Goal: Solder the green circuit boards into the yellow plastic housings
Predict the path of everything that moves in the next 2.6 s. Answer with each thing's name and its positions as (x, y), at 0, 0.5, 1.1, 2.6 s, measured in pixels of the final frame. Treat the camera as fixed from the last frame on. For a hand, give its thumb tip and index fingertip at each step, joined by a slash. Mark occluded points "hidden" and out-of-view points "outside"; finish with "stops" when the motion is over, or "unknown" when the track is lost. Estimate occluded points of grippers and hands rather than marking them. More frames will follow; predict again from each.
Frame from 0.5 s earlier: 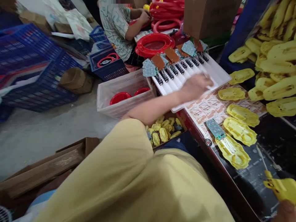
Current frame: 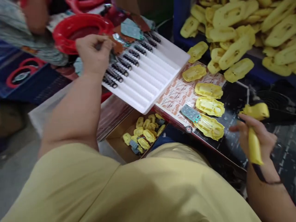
yellow soldering gun: (253, 126) (231, 114) (284, 156) (260, 153)
green circuit board with wires: (101, 48) (179, 90) hidden hidden
left hand: (109, 29)/(117, 39) (208, 86)/(199, 87) (209, 109)/(210, 111) (210, 110)/(211, 112)
right hand: (231, 120)/(231, 117) (215, 115)/(219, 110) (266, 149)/(291, 135) (245, 144)/(252, 145)

